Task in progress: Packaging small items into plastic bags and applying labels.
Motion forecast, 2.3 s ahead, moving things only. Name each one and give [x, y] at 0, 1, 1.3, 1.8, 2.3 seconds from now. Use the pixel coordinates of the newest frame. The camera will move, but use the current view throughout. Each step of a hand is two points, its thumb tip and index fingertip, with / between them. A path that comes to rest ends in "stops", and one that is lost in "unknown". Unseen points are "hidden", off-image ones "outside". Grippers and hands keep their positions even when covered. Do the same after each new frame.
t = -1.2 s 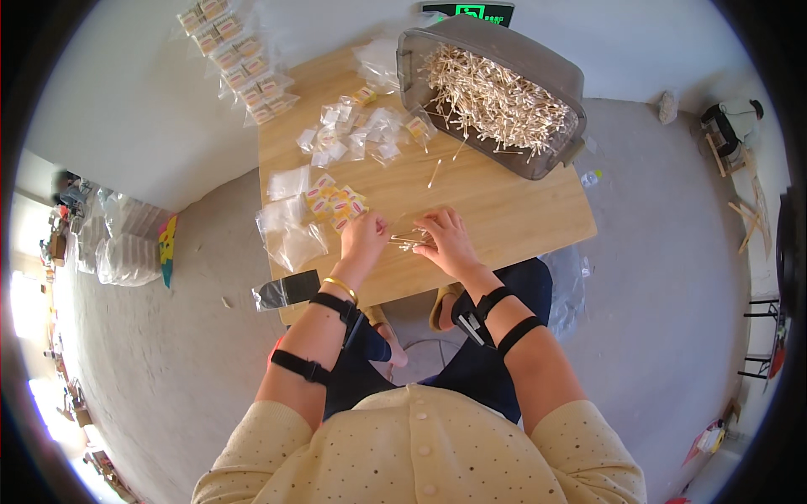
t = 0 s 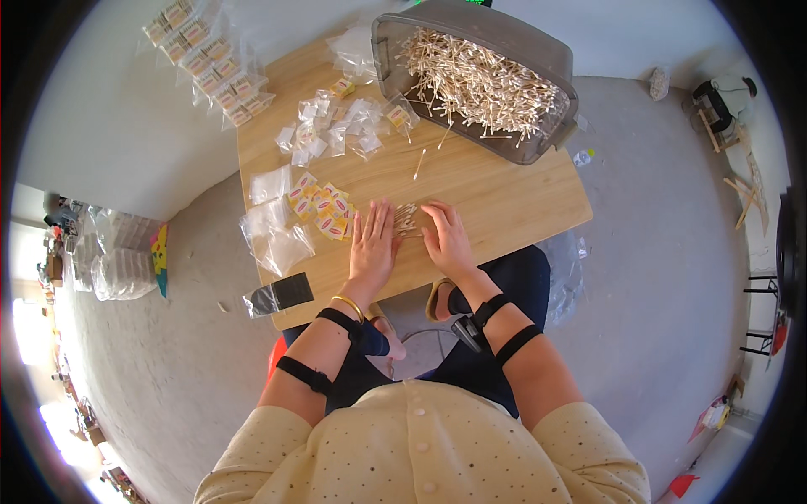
small bunch of cotton swabs: [405, 220] [402, 204] [393, 210] stops
left hand: [398, 241]/[390, 207] [419, 232]/[394, 193] [388, 240]/[360, 206] [368, 235]/[377, 220] [370, 245]/[368, 241]
right hand: [427, 230]/[428, 206] [428, 230]/[427, 209] [428, 230]/[427, 211] [427, 231]/[424, 214] [416, 246]/[413, 238]

